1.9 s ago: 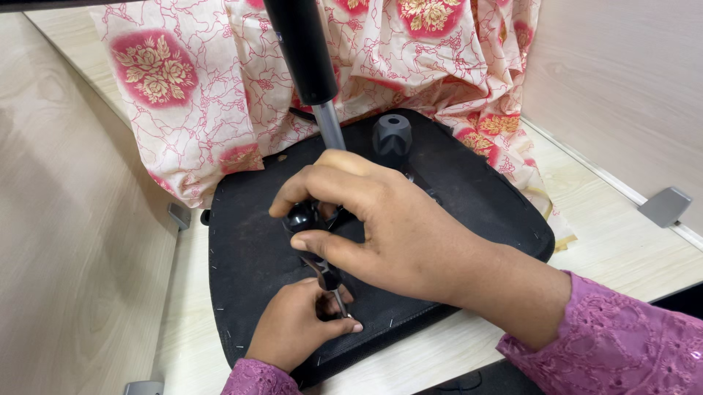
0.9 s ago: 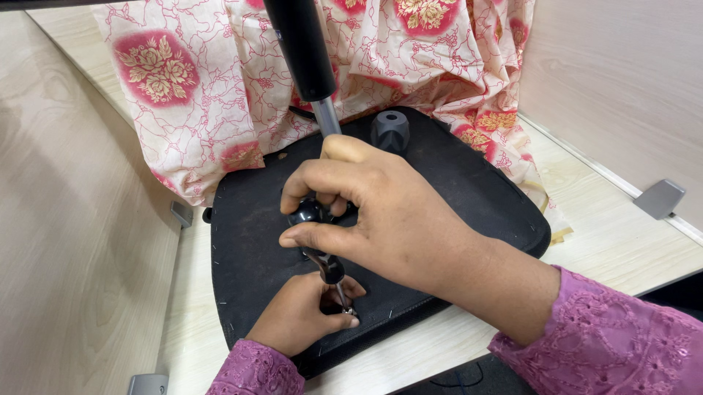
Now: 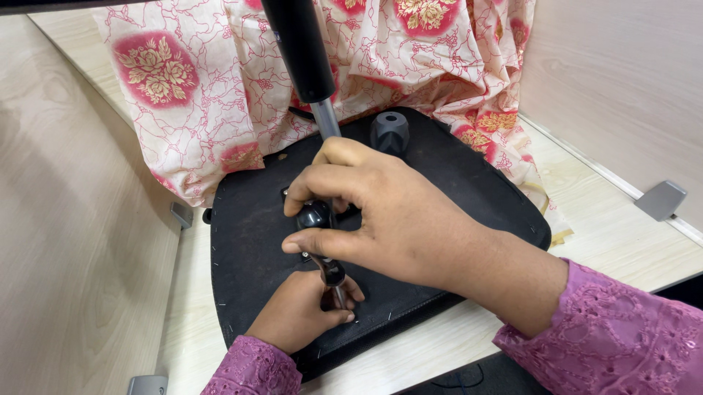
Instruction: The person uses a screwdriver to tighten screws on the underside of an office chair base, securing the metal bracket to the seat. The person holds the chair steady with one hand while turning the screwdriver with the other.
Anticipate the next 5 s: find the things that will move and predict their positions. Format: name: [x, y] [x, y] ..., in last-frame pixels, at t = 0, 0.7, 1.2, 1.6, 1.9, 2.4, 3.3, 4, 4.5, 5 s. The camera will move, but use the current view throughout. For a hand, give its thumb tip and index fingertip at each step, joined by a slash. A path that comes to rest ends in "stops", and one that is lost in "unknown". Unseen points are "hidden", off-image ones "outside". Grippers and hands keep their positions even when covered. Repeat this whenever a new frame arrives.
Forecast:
black-handled screwdriver: [328, 264] [325, 262] [323, 259] [320, 258] [321, 260] [319, 260] [320, 261] [414, 203] [388, 229] [389, 227]
left hand: [354, 317]/[358, 303] [354, 325]/[346, 314] [356, 337]/[352, 310] [356, 328]/[358, 313] [362, 332]/[352, 313] [354, 329]/[361, 315] [354, 330]/[348, 313] [359, 324]/[355, 297] [360, 317]/[350, 304] [362, 316]/[348, 300]
right hand: [289, 251]/[291, 213] [299, 249]/[284, 211] [289, 239]/[299, 205] [293, 232]/[290, 200] [287, 226]/[278, 203] [291, 225]/[281, 199] [291, 230]/[287, 212] [445, 161]/[454, 151] [420, 242]/[414, 223] [422, 245]/[419, 229]

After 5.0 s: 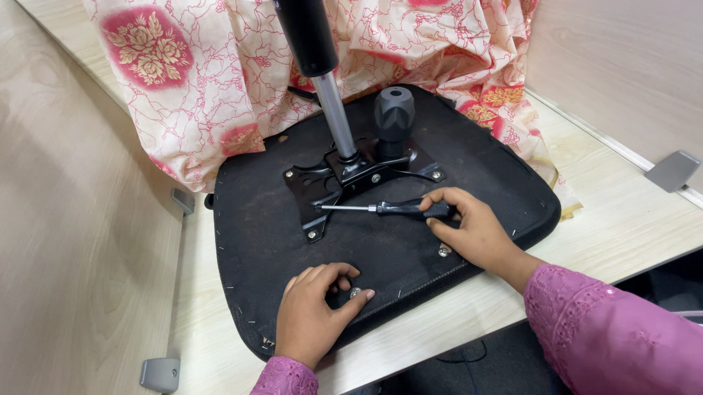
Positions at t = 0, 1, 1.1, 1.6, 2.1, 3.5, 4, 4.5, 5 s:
black-handled screwdriver: [395, 208] [399, 206] [398, 205] [399, 205] [400, 204] [329, 209] [316, 235] [323, 232] [323, 237]
left hand: [370, 296]/[355, 281] [361, 306]/[363, 282] [371, 314]/[362, 278] [361, 300]/[364, 283] [363, 299]/[363, 286] [360, 299]/[350, 291] [354, 299]/[337, 272] [357, 299]/[348, 288] [363, 296]/[351, 293]
right hand: [429, 225]/[425, 209] [434, 217]/[426, 202] [433, 217]/[426, 203] [437, 214]/[429, 197] [438, 198]/[428, 188] [319, 197]/[301, 132] [300, 231]/[273, 171] [309, 225]/[280, 164] [303, 232]/[274, 171]

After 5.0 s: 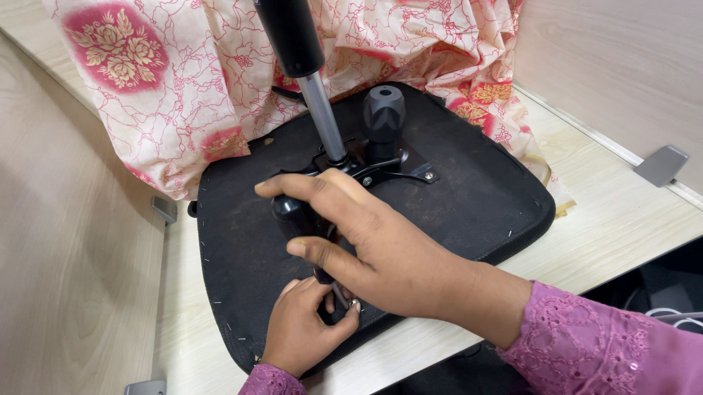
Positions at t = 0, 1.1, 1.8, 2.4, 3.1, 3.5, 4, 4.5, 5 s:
right hand: [292, 251]/[257, 184] [278, 266]/[231, 207] [276, 271]/[233, 206] [249, 239]/[253, 209] [262, 243]/[266, 217] [290, 237]/[248, 187] [285, 256]/[242, 208] [292, 245]/[248, 196] [287, 253]/[241, 205]

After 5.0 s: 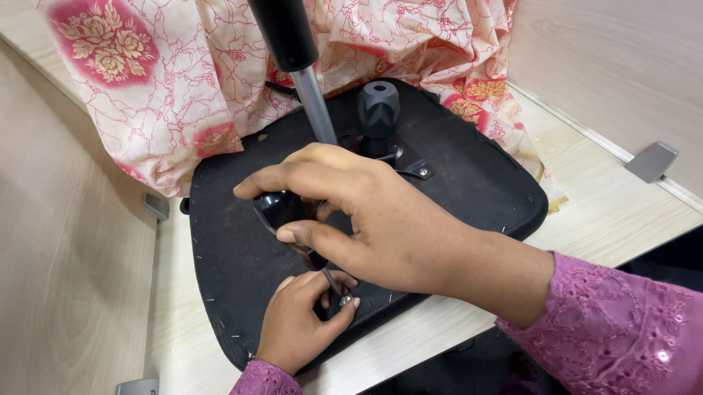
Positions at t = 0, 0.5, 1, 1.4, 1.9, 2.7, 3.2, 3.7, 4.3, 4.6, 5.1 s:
left hand: [356, 304]/[351, 288] [351, 302]/[343, 297] [352, 304]/[338, 302] [356, 302]/[339, 296] [359, 304]/[351, 288] [351, 303]/[352, 289] [349, 303]/[351, 287] [347, 307]/[352, 292] [351, 304]/[352, 286] [352, 304]/[353, 291] [355, 303]/[357, 289]
right hand: [291, 241]/[244, 192] [291, 247]/[239, 201] [273, 253]/[219, 206] [273, 253]/[234, 202] [271, 220]/[283, 198] [275, 222]/[286, 194] [295, 218]/[273, 185] [281, 228]/[280, 188] [276, 202]/[254, 184] [274, 231]/[298, 205] [276, 211]/[272, 182]

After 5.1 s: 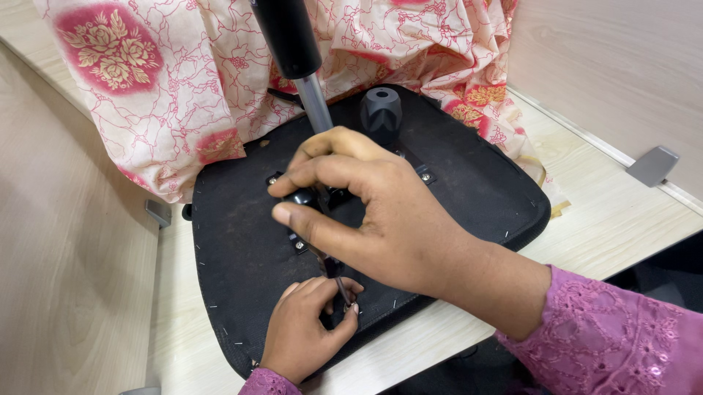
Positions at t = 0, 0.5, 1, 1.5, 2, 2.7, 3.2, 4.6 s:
right hand: [279, 219]/[274, 191] [289, 216]/[270, 191] [302, 201]/[285, 189] [291, 208]/[273, 189] [293, 214]/[268, 192] [284, 237]/[273, 219] [292, 235]/[279, 211] [297, 243]/[281, 200]

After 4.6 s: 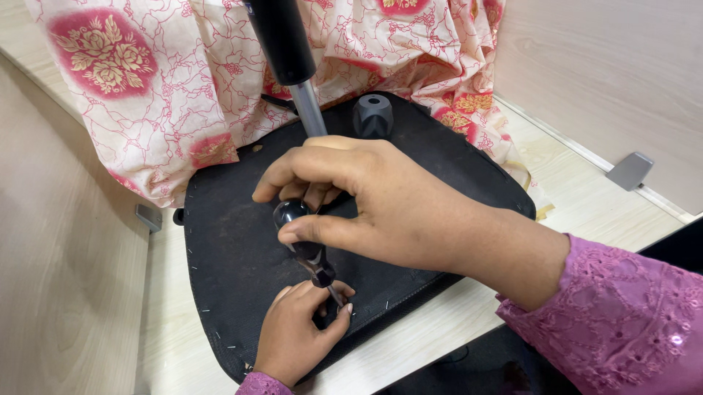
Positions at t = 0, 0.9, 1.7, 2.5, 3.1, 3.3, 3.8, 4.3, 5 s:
black-handled screwdriver: [315, 263] [314, 261] [343, 244] [337, 243] [312, 264] [318, 260] [311, 255] [323, 249] [314, 260]
left hand: [349, 307]/[349, 294] [348, 309]/[350, 297] [348, 308]/[350, 297] [349, 307]/[351, 298] [348, 309]/[347, 293] [350, 307]/[350, 303] [353, 305]/[349, 303] [352, 263]/[300, 215] [327, 260]/[293, 217]
right hand: [290, 241]/[274, 200] [297, 232]/[259, 213] [344, 225]/[313, 195] [322, 228]/[303, 186] [268, 259]/[305, 223] [259, 236]/[304, 192] [278, 234]/[240, 178] [279, 229]/[294, 188] [278, 250]/[304, 214]

